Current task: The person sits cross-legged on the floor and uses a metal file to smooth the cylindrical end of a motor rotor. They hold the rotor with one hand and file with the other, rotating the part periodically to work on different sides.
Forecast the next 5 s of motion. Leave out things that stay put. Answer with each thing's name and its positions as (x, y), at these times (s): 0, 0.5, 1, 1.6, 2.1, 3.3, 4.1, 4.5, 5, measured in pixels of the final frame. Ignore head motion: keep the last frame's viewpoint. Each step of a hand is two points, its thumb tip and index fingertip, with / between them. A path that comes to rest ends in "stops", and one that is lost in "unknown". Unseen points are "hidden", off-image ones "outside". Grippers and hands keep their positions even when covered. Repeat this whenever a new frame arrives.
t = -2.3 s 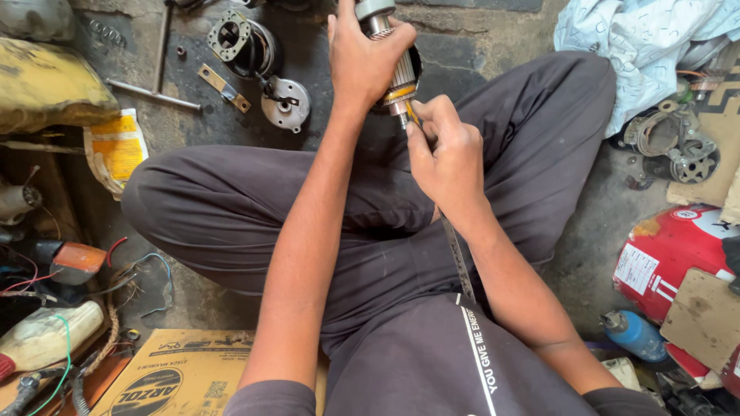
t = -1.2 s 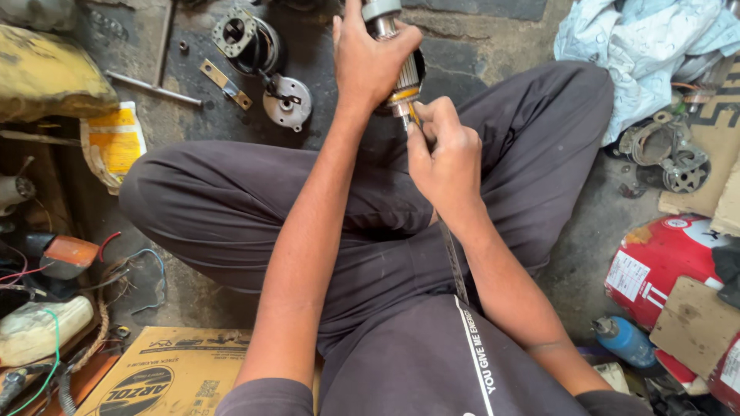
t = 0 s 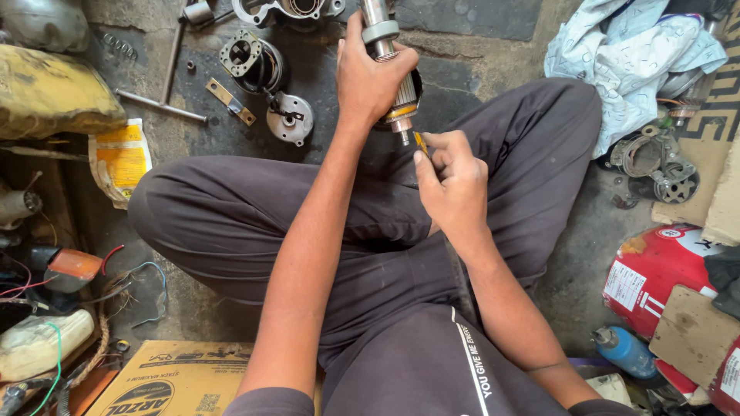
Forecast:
metal motor rotor: (395, 79) (393, 77) (393, 80) (394, 77) (393, 75) (455, 203) (509, 326) (506, 319) (518, 290)
long thin metal file blade: (453, 257) (448, 252) (445, 249) (444, 252) (445, 249) (470, 356) hidden hidden (517, 327)
left hand: (407, 52)/(374, 15) (405, 53)/(375, 18) (406, 52)/(373, 16) (405, 52)/(370, 18) (405, 52)/(370, 16) (475, 208)/(429, 169) (520, 349)/(493, 316) (565, 344)/(538, 309) (694, 381)/(680, 339)
right hand: (421, 153)/(429, 141) (414, 145)/(417, 136) (412, 139)/(416, 131) (414, 147)/(420, 140) (413, 143)/(420, 134) (458, 258)/(466, 259) (495, 355)/(505, 350) (504, 351)/(515, 346) (515, 331)/(526, 327)

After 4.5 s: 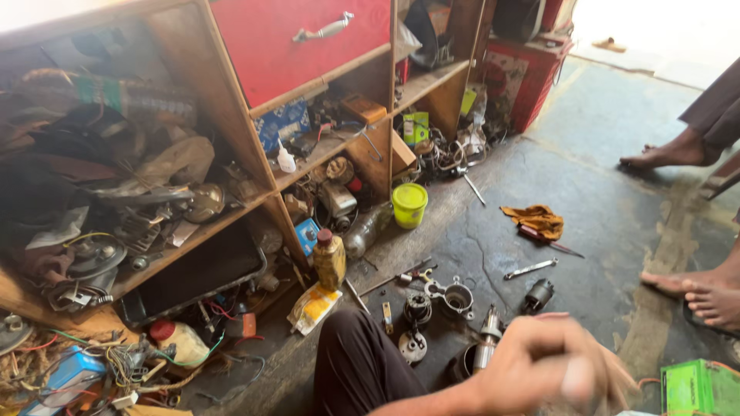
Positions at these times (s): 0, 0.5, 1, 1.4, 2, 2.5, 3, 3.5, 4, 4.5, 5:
metal motor rotor: (488, 343) (497, 313) (419, 184) (403, 131) (404, 117) (402, 109) (401, 106) stops
long thin metal file blade: hidden (496, 349) (455, 311) (449, 288) (443, 283) (440, 278) (437, 275) (435, 268) (437, 273) (433, 268) (451, 271)
left hand: (539, 365)/(514, 331) (626, 381)/(615, 344) (428, 125)/(401, 114) (418, 125)/(400, 118) (417, 110)/(399, 100) (416, 101)/(396, 94) (415, 95)/(394, 86) stops
right hand: (485, 375)/(496, 370) (493, 353)/(504, 349) (432, 220)/(439, 216) (421, 195)/(426, 188) (421, 188)/(429, 182) (419, 180)/(425, 174) (416, 178)/(423, 171) (417, 177)/(426, 173) (416, 174)/(426, 170) (417, 180)/(426, 174) (426, 180)/(432, 172)

